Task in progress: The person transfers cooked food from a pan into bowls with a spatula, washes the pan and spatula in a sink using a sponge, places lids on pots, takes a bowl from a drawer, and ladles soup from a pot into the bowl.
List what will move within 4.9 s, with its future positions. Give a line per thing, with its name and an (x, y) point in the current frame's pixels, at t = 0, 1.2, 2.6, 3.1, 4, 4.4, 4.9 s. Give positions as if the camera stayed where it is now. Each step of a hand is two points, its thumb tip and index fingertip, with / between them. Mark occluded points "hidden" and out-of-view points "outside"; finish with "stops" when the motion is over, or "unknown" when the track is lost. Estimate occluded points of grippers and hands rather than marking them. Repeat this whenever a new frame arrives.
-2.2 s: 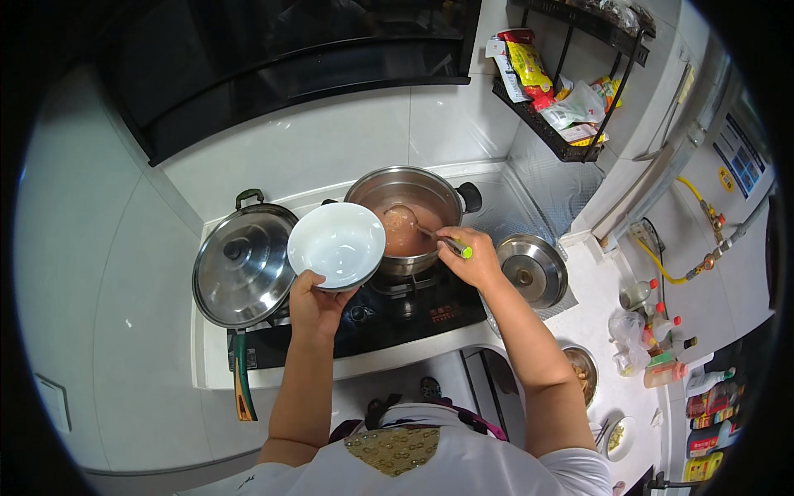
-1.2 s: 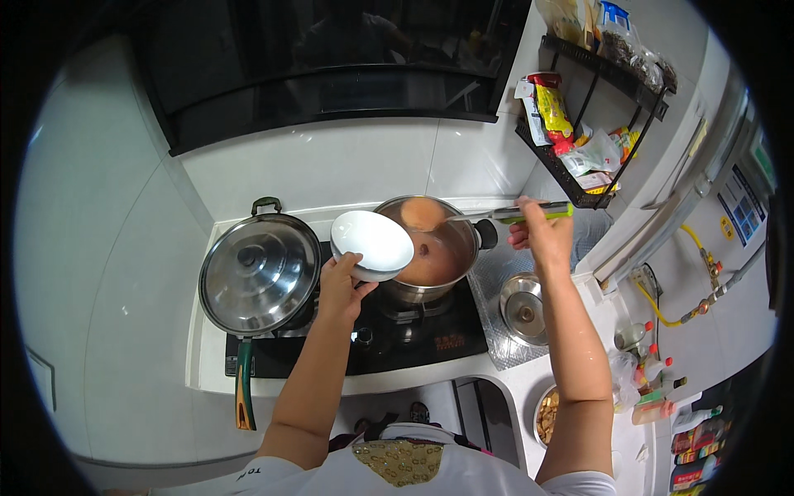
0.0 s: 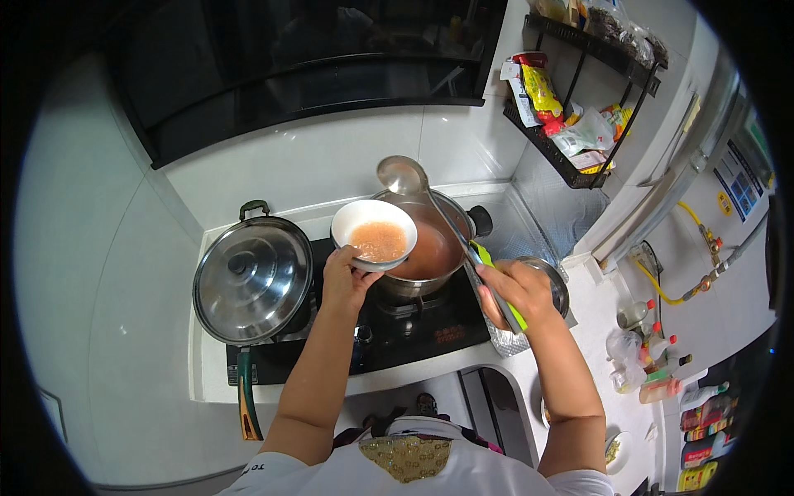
white ceramic bowl: (373, 234) (346, 235) (376, 237) (365, 239) (345, 241) (352, 235) (373, 235)
steel ladle with green handle: (455, 232) (451, 254) (442, 243) (456, 240) (445, 258) (482, 214) (482, 190)
left hand: (356, 248)/(360, 243) (328, 254)/(332, 247) (356, 246)/(361, 240) (345, 253)/(349, 247) (328, 259)/(333, 250) (333, 252)/(340, 247) (354, 248)/(359, 242)
right hand: (488, 284)/(486, 269) (482, 242)/(479, 246) (488, 284)/(488, 268) (472, 274)/(472, 261) (478, 247)/(475, 250) (527, 193)/(521, 201) (549, 160)/(539, 171)

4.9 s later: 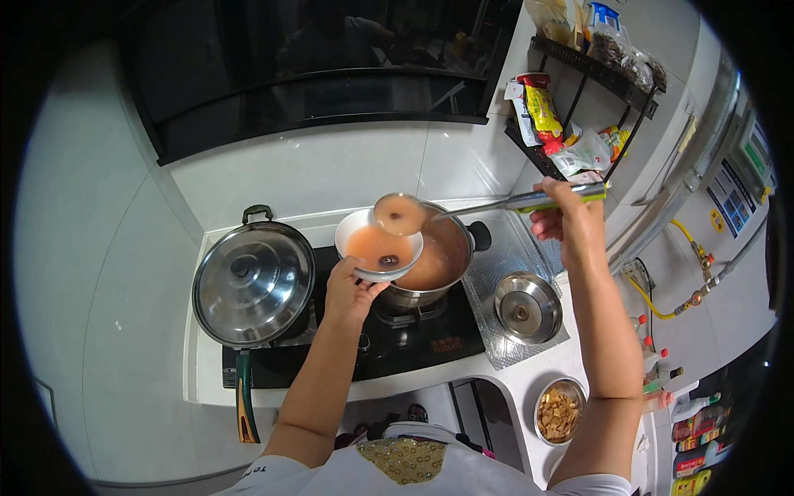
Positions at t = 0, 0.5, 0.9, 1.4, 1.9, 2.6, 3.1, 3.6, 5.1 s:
white ceramic bowl: (377, 246) (380, 250) (370, 250) (356, 254) (354, 255) (365, 255) (388, 256) (381, 252) (350, 256)
steel ladle with green handle: (486, 207) (469, 241) (475, 239) (448, 268) (449, 270) (502, 211) (483, 229) (479, 233) (453, 266)
left hand: (358, 257)/(362, 252) (357, 259)/(364, 255) (347, 262)/(354, 257) (338, 275)/(343, 263) (338, 277)/(343, 264) (346, 269)/(350, 263) (368, 266)/(372, 260) (360, 268)/(364, 260) (331, 275)/(336, 267)
right hand: (550, 180)/(540, 190) (513, 269)/(514, 255) (498, 267)/(501, 255) (465, 265)/(466, 266) (470, 261)/(469, 265) (550, 192)/(543, 200) (539, 221)/(533, 222) (516, 273)/(519, 262) (483, 251)/(481, 259)

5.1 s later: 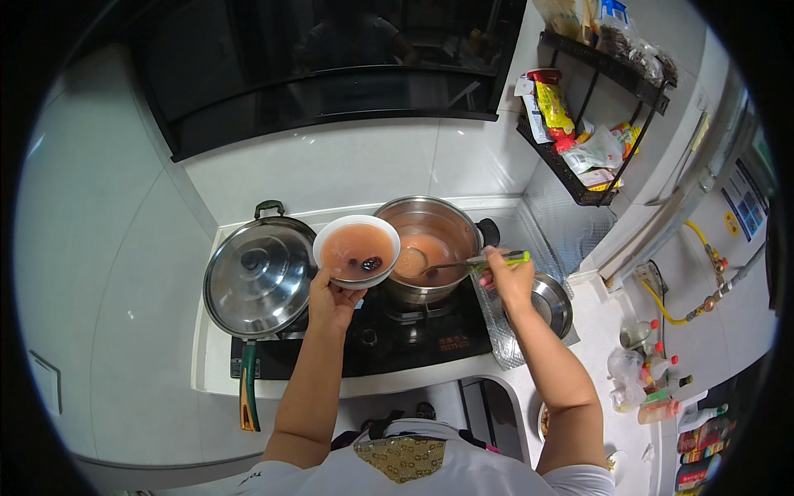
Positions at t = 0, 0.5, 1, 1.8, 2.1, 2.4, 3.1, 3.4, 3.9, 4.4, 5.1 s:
white ceramic bowl: (356, 250) (378, 251) (389, 255) (389, 256) (383, 266) (377, 279) (447, 346) (491, 388) (565, 458) outside outside
steel ladle with green handle: (459, 263) (503, 205) (482, 231) (488, 219) (480, 243) (455, 262) (442, 263) stops
left hand: (337, 269)/(343, 262) (357, 267)/(362, 259) (369, 269)/(373, 262) (366, 275)/(373, 264) (359, 288)/(367, 274) (355, 302)/(363, 284) (416, 362)/(430, 340) (463, 394)/(480, 379) (554, 459)/(567, 444) outside outside
right hand: (489, 248)/(488, 256) (552, 184)/(549, 195) (536, 224)/(534, 225) (559, 219)/(548, 223) (503, 251)/(504, 248) (465, 276)/(470, 268) (493, 358)/(483, 349) (526, 414)/(521, 400) (579, 486)/(578, 473) outside outside

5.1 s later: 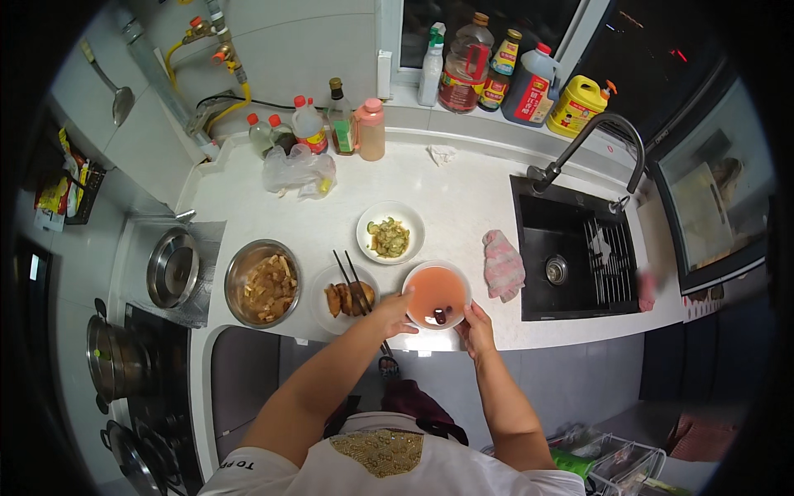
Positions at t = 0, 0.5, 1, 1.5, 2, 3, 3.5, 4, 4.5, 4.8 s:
steel pot lid with glass center: (172, 268) (172, 268) (172, 268) (172, 268) (172, 268) (172, 268) (184, 265) (66, 281) (68, 376) (68, 375)
left hand: (416, 286)/(414, 297) (319, 328)/(294, 290) (124, 405)/(111, 389) unknown
right hand: (468, 304)/(462, 298) (361, 304)/(362, 302) (131, 399)/(130, 392) unknown

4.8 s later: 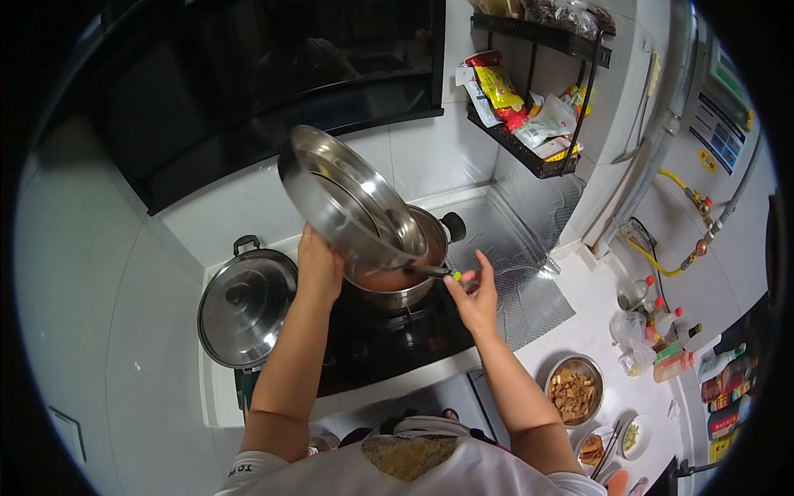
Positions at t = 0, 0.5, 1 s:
steel ladle with green handle: (428, 270) (445, 263) (450, 260)
steel pot lid with glass center: (351, 201) (391, 211) (392, 240)
left hand: (319, 214)/(334, 213) (372, 197)/(355, 189) (394, 219)/(380, 208)
right hand: (450, 280)/(475, 257) (470, 244)/(475, 239) (468, 246)/(476, 241)

